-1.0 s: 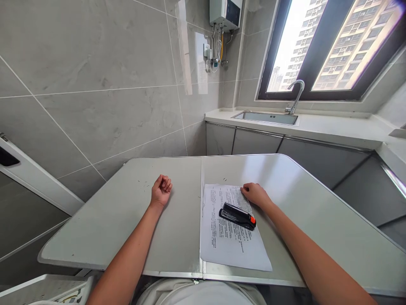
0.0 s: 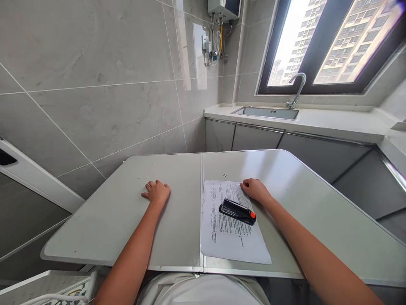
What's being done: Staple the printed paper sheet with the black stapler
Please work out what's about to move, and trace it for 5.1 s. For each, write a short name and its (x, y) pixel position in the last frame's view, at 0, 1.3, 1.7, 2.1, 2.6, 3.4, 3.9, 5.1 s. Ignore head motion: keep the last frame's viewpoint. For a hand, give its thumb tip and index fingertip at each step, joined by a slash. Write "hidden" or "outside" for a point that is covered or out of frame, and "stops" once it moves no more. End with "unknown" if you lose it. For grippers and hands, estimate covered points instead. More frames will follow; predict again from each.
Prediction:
printed paper sheet: (232, 225) (209, 234) (195, 235) (188, 234) (179, 231) (180, 231) (180, 231) (180, 225)
black stapler with orange button: (238, 212) (216, 222) (203, 223) (196, 223) (185, 221) (185, 220) (185, 220) (185, 215)
left hand: (164, 185)/(160, 183) (170, 188)/(176, 184) (169, 188)/(175, 184) (170, 188)/(175, 184) (168, 185)/(173, 183) (178, 188)/(178, 189) (181, 189)/(179, 190) (177, 184)/(180, 186)
right hand: (242, 184)/(246, 191) (201, 202)/(196, 192) (189, 205)/(186, 194) (183, 204)/(181, 193) (175, 202)/(175, 191) (224, 176)/(219, 175) (226, 179)/(223, 179) (194, 190)/(197, 196)

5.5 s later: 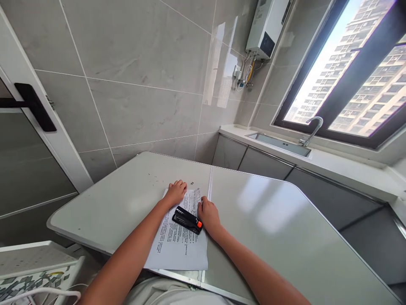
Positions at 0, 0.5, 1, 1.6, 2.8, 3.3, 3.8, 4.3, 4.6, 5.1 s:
printed paper sheet: (182, 230) (177, 234) (182, 235) (204, 229) stops
black stapler with orange button: (187, 220) (183, 224) (190, 227) (213, 225) (217, 201) stops
left hand: (185, 189)/(186, 192) (177, 185)/(182, 187) (186, 186)/(190, 186) (189, 190)/(193, 185) (201, 206)/(203, 198) (202, 206)/(203, 202) stops
right hand: (202, 203)/(200, 204) (199, 208)/(196, 209) (205, 208)/(201, 210) (224, 209)/(222, 209) (216, 203)/(214, 195) (219, 207)/(219, 199) (219, 206)/(222, 200) (229, 202)/(226, 202) (231, 205)/(227, 203) (231, 206)/(227, 203)

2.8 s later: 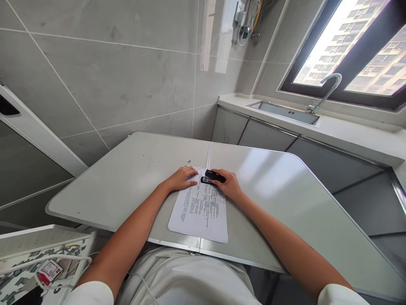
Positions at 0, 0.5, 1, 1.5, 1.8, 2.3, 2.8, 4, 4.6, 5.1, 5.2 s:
small metal staple strip: hidden hidden hidden hidden hidden hidden hidden hidden hidden (197, 177) (179, 168)
left hand: (198, 184)/(200, 176) (199, 184)/(200, 179) (200, 185)/(201, 180) (201, 186)/(201, 182) (201, 185)/(201, 182) (201, 184)/(200, 181) (203, 185)/(199, 181) (201, 185)/(201, 180) (198, 165)/(205, 168) (183, 162)/(184, 156) (181, 162)/(181, 155)
right hand: (213, 180)/(210, 173) (216, 184)/(216, 176) (215, 182)/(219, 176) (226, 178)/(223, 178) (228, 181)/(224, 179) (228, 182)/(224, 179) (227, 179)/(221, 178) (213, 184)/(213, 178) (217, 188)/(211, 186) (218, 177)/(217, 173) (213, 179)/(213, 176)

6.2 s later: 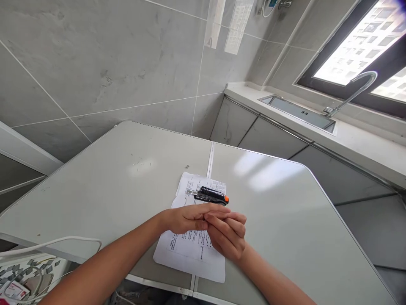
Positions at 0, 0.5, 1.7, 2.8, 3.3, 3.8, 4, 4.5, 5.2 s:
small metal staple strip: (187, 166) (187, 166) hidden hidden (195, 191) (194, 194) (194, 193) hidden hidden
left hand: (207, 228)/(228, 211) (197, 192)/(207, 189) (182, 173)/(187, 173) (200, 188)/(201, 187) (199, 194)/(200, 191) (199, 197)/(199, 196) (199, 197)/(200, 196) stops
right hand: (210, 224)/(205, 230) (234, 198)/(230, 197) (211, 203)/(210, 190) (213, 201)/(212, 192) stops

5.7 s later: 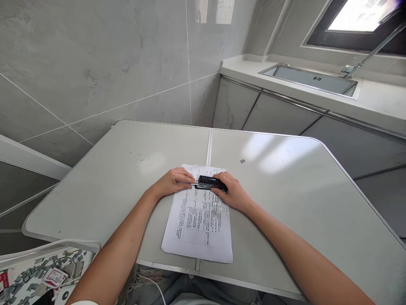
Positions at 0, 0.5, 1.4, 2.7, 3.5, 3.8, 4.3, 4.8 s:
printed paper sheet: (200, 213) (200, 213) (200, 213) (219, 214) (194, 188) (191, 190) stops
black stapler with orange button: (211, 183) (213, 186) (210, 191) (222, 193) (237, 183) (231, 195) (231, 194) (234, 175)
left hand: (192, 188)/(197, 185) (190, 185)/(189, 188) (197, 189)/(194, 187) (199, 181)/(203, 170) (176, 163)/(182, 163) (177, 164)/(184, 164) (196, 174)/(201, 167) (201, 181)/(204, 168)
right hand: (214, 188)/(212, 182) (215, 189)/(214, 185) (211, 197)/(210, 190) (223, 200)/(224, 195) (237, 186)/(237, 183) (233, 199)/(229, 194) (231, 197)/(227, 193) (232, 178)/(232, 174)

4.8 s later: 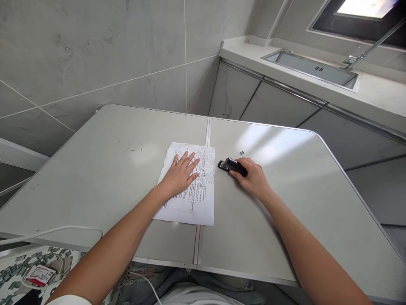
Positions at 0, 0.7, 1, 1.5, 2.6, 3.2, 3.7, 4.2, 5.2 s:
printed paper sheet: (187, 182) (189, 187) (190, 187) (191, 187) stops
black stapler with orange button: (233, 167) (228, 181) (229, 185) (227, 185) (227, 187) (225, 187) (224, 187) (222, 188) (239, 173)
left hand: (199, 173)/(202, 160) (201, 177)/(206, 166) (208, 197)/(215, 181) (211, 196)/(218, 181) (213, 204)/(220, 182) (214, 206)/(221, 183) (215, 205)/(222, 182) (213, 202)/(217, 178) (209, 196)/(214, 195)
right hand: (231, 171)/(231, 167) (224, 186)/(218, 177) (225, 190)/(218, 181) (222, 190)/(216, 181) (222, 192)/(215, 182) (221, 193)/(214, 183) (221, 190)/(214, 185) (226, 190)/(219, 189) (237, 177)/(240, 172)

